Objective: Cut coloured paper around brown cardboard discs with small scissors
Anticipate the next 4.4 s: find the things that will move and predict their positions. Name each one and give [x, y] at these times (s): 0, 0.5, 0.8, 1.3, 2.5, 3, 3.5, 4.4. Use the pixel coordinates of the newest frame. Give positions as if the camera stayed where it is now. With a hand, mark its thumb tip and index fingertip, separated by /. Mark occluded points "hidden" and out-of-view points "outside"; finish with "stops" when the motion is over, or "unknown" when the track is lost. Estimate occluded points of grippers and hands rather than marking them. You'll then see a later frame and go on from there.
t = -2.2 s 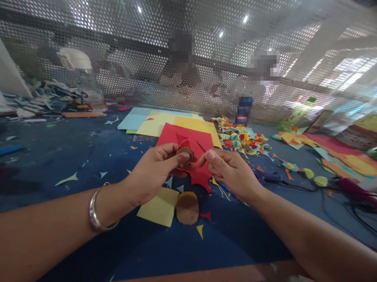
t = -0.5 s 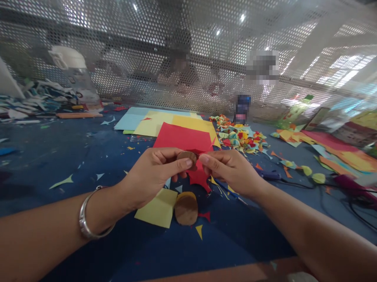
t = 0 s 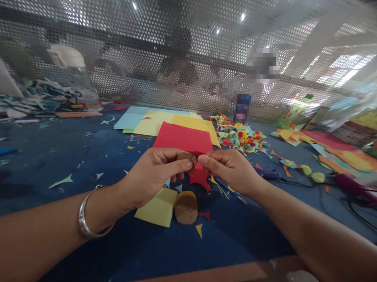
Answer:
small dark scissors: [197, 160] [195, 161] [196, 161] [196, 160] [195, 164] [200, 153] [204, 162] [204, 168]
small brown cardboard disc: [186, 161] [186, 162] [186, 162] [187, 161] [185, 165] [182, 181] hidden hidden
large brown cardboard disc: [186, 209] [186, 209] [186, 209] [186, 209] [186, 209] [186, 209] [186, 209] [187, 201]
left hand: [196, 164]/[193, 170] [196, 166]/[193, 172] [194, 166]/[192, 172] [196, 166]/[190, 174] [187, 172]/[183, 181] [183, 171]/[174, 173] [179, 176]/[176, 170] [195, 209]/[188, 192]
right hand: [197, 159]/[214, 177] [196, 162]/[214, 177] [196, 161]/[214, 175] [197, 159]/[210, 177] [193, 164]/[211, 179] [198, 155]/[210, 171] [193, 164]/[214, 174] [196, 173]/[207, 174]

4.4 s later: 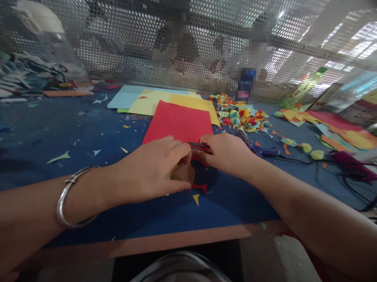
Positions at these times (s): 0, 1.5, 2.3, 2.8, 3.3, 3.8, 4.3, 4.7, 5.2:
small dark scissors: [201, 146] [201, 137] [201, 136] [194, 134] [192, 134] [196, 132] [204, 145] [202, 146] hidden
yellow paper circle: hidden [178, 153] [181, 139] [179, 139] [179, 141] [178, 143] [186, 148] [182, 137] [182, 138]
left hand: [191, 183]/[185, 168] [181, 156]/[178, 140] [191, 139]/[183, 138] [190, 135]/[184, 140] [194, 137]/[183, 145] [193, 142]/[187, 143] [191, 145]/[180, 142] [187, 135]/[185, 136] [192, 140]/[189, 138]
right hand: [194, 151]/[205, 152] [185, 145]/[202, 149] [185, 145]/[200, 151] [188, 141]/[203, 152] [190, 140]/[203, 154] [191, 136]/[206, 150] [195, 149]/[204, 152] [198, 147]/[203, 146] [194, 144]/[191, 139]

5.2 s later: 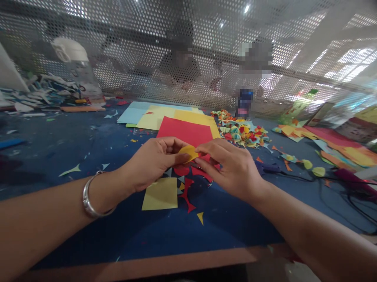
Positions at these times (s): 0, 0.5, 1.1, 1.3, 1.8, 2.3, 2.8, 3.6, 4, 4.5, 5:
yellow paper circle: [188, 154] [189, 159] [190, 158] [191, 157] [192, 155] [191, 159] [190, 160] [193, 166] [190, 167] [187, 156] [194, 158]
left hand: [198, 156]/[194, 153] [197, 154]/[196, 163] [200, 166]/[194, 167] [200, 162]/[193, 168] [199, 158]/[192, 162] [195, 166]/[190, 168] [185, 170]/[182, 171] [195, 169]/[192, 170] [198, 175]/[186, 168] [190, 156]/[190, 158] [203, 167]/[198, 163]
right hand: [200, 159]/[196, 154] [198, 161]/[199, 163] [196, 160]/[200, 161] [195, 159]/[201, 161] [194, 162]/[199, 164] [192, 167]/[198, 167] [195, 166]/[201, 169] [200, 171]/[203, 172] [202, 162]/[203, 163] [198, 166]/[192, 165] [199, 159]/[199, 161]

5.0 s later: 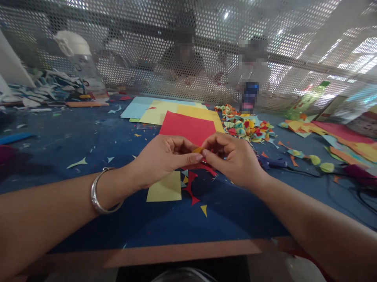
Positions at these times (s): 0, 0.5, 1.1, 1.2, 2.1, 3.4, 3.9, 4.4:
small dark scissors: hidden hidden hidden hidden hidden hidden [213, 164] [206, 159]
yellow paper circle: [198, 151] [198, 151] [198, 152] [198, 152] [194, 158] [199, 146] [194, 144] [196, 144]
left hand: [207, 160]/[202, 156] [204, 158]/[200, 155] [205, 160]/[201, 157] [205, 158]/[201, 156] [199, 164]/[196, 166] [205, 149]/[199, 151] [199, 146]/[193, 146] [199, 146]/[195, 148]
right hand: [203, 152]/[203, 154] [201, 153]/[203, 153] [199, 155]/[203, 154] [199, 155]/[203, 153] [198, 161]/[202, 160] [200, 153]/[206, 153] [220, 148]/[221, 150] [216, 165]/[214, 166]

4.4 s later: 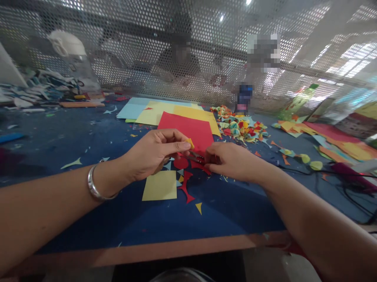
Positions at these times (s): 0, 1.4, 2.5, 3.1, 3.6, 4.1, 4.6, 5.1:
small dark scissors: [201, 159] [203, 140] [202, 143] [202, 141] [201, 141] [202, 142] [205, 151] hidden
yellow paper circle: [190, 143] [181, 137] [181, 138] [181, 138] [180, 138] [182, 138] [179, 137] [188, 150]
left hand: [193, 146]/[189, 148] [187, 137]/[181, 141] [188, 139]/[182, 141] [187, 138]/[181, 140] [187, 139]/[180, 141] [187, 138]/[181, 139] [185, 138]/[180, 139] [196, 155]/[190, 138]
right hand: [210, 165]/[209, 165] [209, 140]/[209, 143] [208, 143]/[207, 144] [209, 142]/[208, 143] [209, 142]/[209, 143] [208, 143]/[207, 144] [207, 151]/[209, 153] [195, 150]/[198, 156]

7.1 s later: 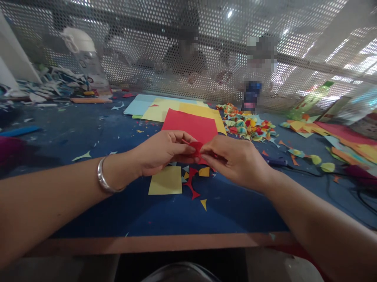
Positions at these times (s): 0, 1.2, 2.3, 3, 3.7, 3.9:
left hand: [198, 150]/[197, 147] [202, 149]/[200, 153] [205, 158]/[196, 158] [203, 156]/[193, 159] [199, 142]/[195, 144] [199, 142]/[195, 146]

